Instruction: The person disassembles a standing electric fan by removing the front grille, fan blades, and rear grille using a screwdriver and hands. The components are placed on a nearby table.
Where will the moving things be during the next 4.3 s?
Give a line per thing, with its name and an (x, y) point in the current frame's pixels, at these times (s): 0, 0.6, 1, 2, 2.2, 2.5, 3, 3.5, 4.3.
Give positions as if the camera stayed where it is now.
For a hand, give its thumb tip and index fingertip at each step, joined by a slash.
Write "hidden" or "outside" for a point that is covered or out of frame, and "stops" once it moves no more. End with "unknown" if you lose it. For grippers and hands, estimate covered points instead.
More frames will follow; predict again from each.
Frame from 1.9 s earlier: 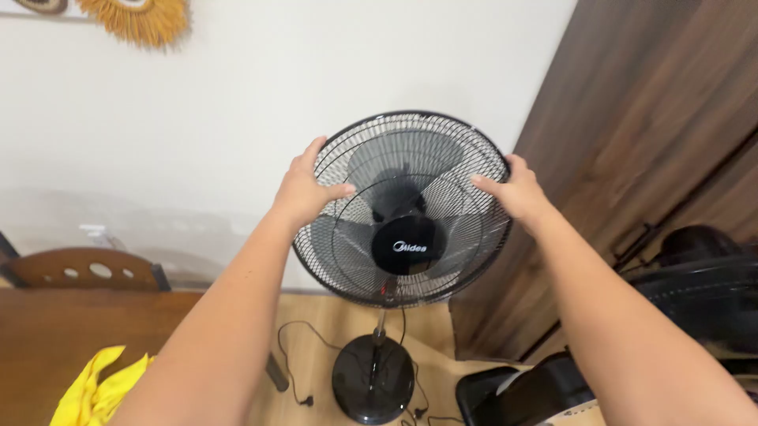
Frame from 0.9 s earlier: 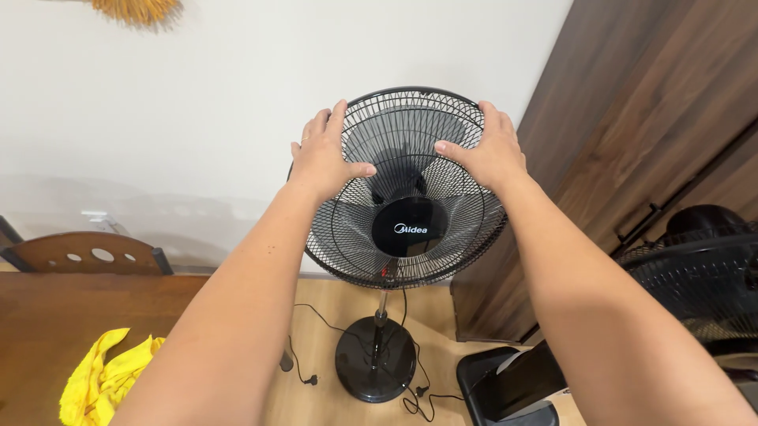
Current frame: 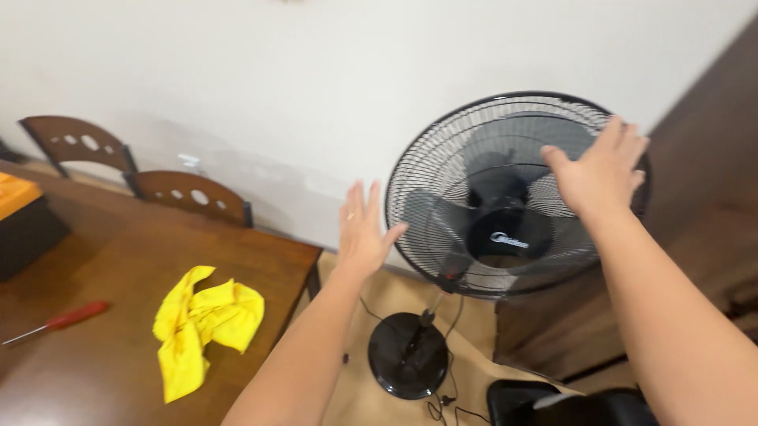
yellow cloth: (204, 325) (209, 341) (165, 362) (202, 338) stops
red-handled screwdriver: (62, 321) (62, 321) (29, 337) (508, 363) (529, 354) (524, 365) (521, 348) (529, 345) (509, 348)
left hand: (404, 225)/(372, 181) (205, 334)/(220, 332) (61, 339)/(61, 306) (453, 328)/(445, 316) (463, 291)/(454, 290) (456, 285)/(458, 281) (448, 280)/(466, 280) (457, 284)/(460, 279) (449, 274)/(466, 281)
right hand: (543, 153)/(616, 112) (224, 297)/(229, 288) (164, 330)/(176, 326) (496, 361)/(494, 360) (521, 364)/(518, 357) (523, 382)/(523, 363) (532, 360)/(534, 349) (549, 348)/(554, 344) (523, 358)/(526, 358)

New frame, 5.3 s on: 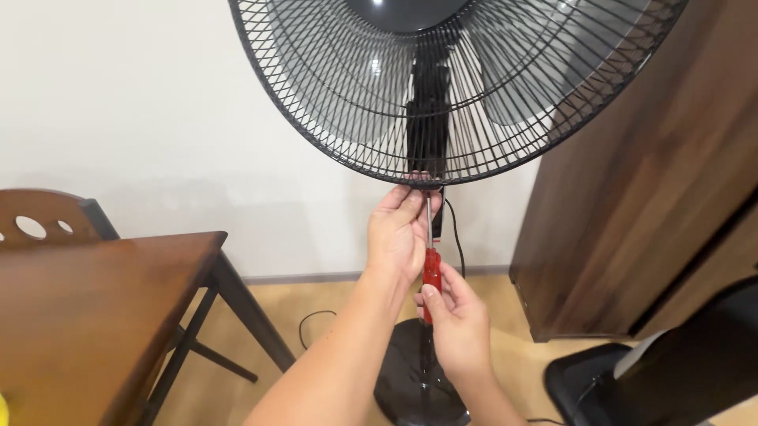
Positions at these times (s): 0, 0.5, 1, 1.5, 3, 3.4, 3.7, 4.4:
red-handled screwdriver: (431, 258) (431, 258) (433, 256) (430, 260) (429, 266) (427, 269) (433, 263) (429, 275)
left hand: (418, 193)/(422, 178) (420, 193)/(422, 180) (421, 195)/(421, 180) (426, 201)/(422, 183) (426, 204)/(419, 187) (427, 209)/(419, 190) (430, 208)/(425, 191) (426, 219)/(429, 215)
right hand: (427, 288)/(431, 263) (425, 285)/(429, 260) (429, 283)/(433, 259) (425, 288)/(429, 264) (421, 291)/(429, 268) (439, 278)/(419, 280) (427, 278)/(429, 263) (421, 292)/(419, 283)

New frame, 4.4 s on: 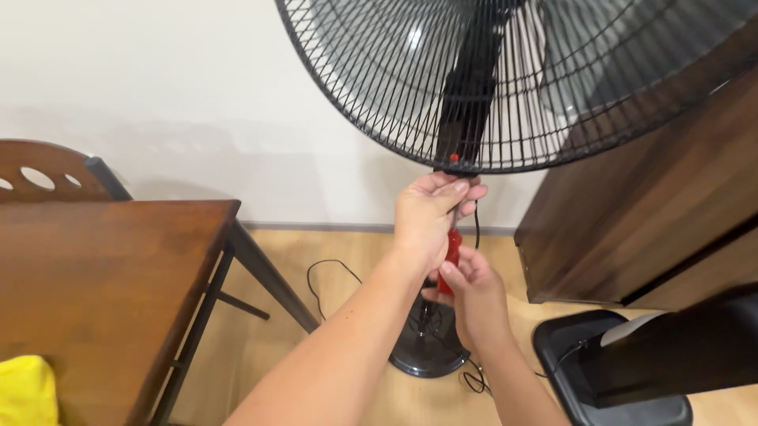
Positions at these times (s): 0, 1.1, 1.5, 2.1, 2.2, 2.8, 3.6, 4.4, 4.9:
red-handled screwdriver: (452, 244) (446, 263) (455, 267) (459, 269) (461, 268) (452, 260) (444, 266) stops
left hand: (459, 185)/(462, 181) (427, 168)/(435, 179) (433, 175)/(435, 192) (464, 209)/(451, 190) (464, 209)/(456, 195) (456, 201)/(460, 201) (451, 197)/(460, 199) (445, 205)/(455, 203) (446, 207)/(449, 209)
right hand: (444, 261)/(441, 250) (453, 275)/(431, 273) (460, 283)/(442, 270) (450, 275)/(453, 270) (449, 276)/(455, 270) (454, 281)/(445, 269) (430, 301)/(426, 279) (428, 307)/(436, 289) (430, 295)/(436, 278)

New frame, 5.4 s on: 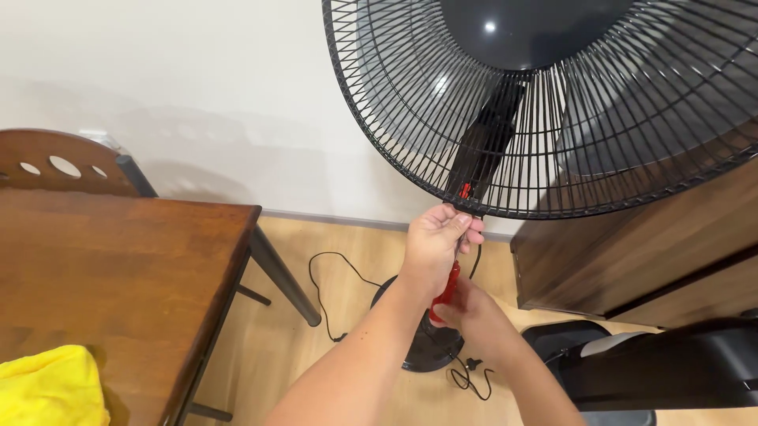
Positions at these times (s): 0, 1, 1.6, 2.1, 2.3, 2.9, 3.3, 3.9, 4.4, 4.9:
red-handled screwdriver: (452, 272) (448, 284) (453, 291) (447, 291) (450, 288) (447, 285) (444, 291) (462, 283) (480, 315) (505, 344)
right hand: (431, 303)/(428, 287) (434, 300)/(432, 277) (433, 296)/(436, 284) (429, 300)/(427, 286) (429, 301)/(432, 285) (433, 298)/(428, 283) (428, 307)/(425, 293) (446, 302)/(461, 290) (462, 330)/(478, 322) (463, 327)/(475, 307)

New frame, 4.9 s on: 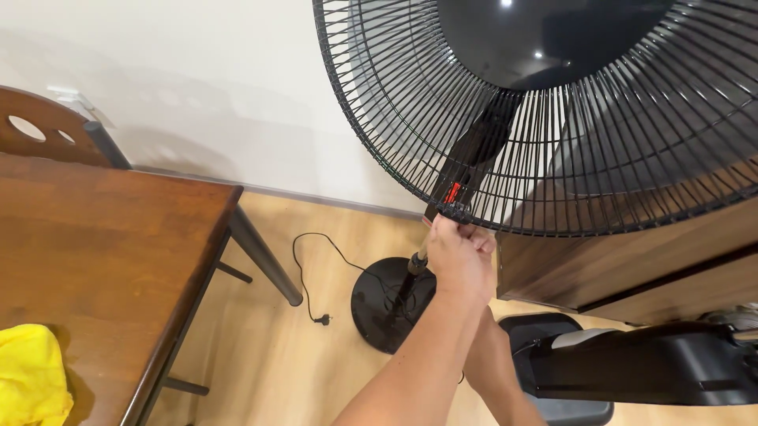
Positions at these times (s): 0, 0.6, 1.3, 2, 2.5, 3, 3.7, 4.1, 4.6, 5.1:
red-handled screwdriver: (493, 341) (522, 382) (69, 275) hidden hidden hidden hidden hidden (37, 287) (37, 287)
small silver screw: hidden hidden hidden hidden hidden hidden hidden hidden (329, 259) (178, 285)
left hand: (458, 213)/(459, 222) (458, 226)/(467, 228) (96, 284)/(79, 286) outside unknown
right hand: (453, 320)/(466, 301) (501, 342)/(517, 323) (471, 224)/(461, 232) (467, 231)/(463, 231) (479, 228)/(478, 232) (475, 242)/(478, 253) (475, 245)/(477, 241) (472, 259)/(469, 254) (345, 252)/(351, 253) (181, 277)/(188, 280)

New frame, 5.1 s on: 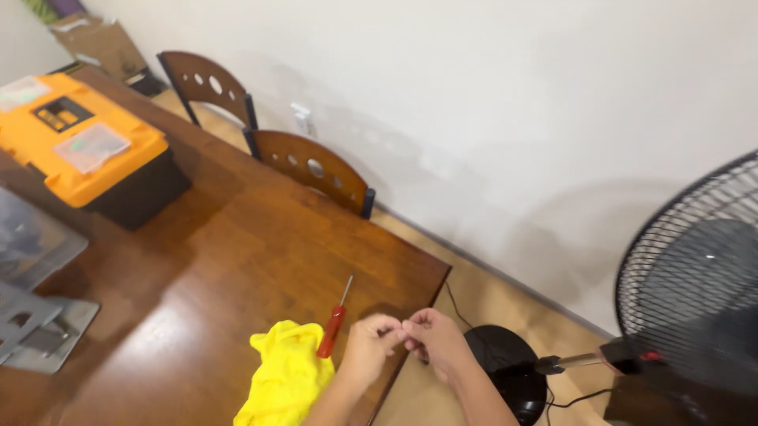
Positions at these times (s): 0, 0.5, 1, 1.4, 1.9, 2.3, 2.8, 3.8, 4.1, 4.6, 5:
small silver screw: (403, 327) (378, 310) (356, 294) stops
left hand: (402, 333)/(402, 332) (360, 316)/(357, 321) (473, 242)/(461, 222) outside/(695, 160) outside/(681, 178) outside/(677, 177) outside/(663, 202) (633, 349)/(630, 344) (641, 365)/(641, 369) (640, 403)/(638, 387) (641, 403)/(644, 380)
right hand: (408, 323)/(409, 325) (513, 372)/(506, 372) (715, 401)/(705, 380) (710, 399)/(708, 378) (693, 401)/(688, 378) outside/(687, 418) outside outside outside outside (668, 414)/(656, 403)

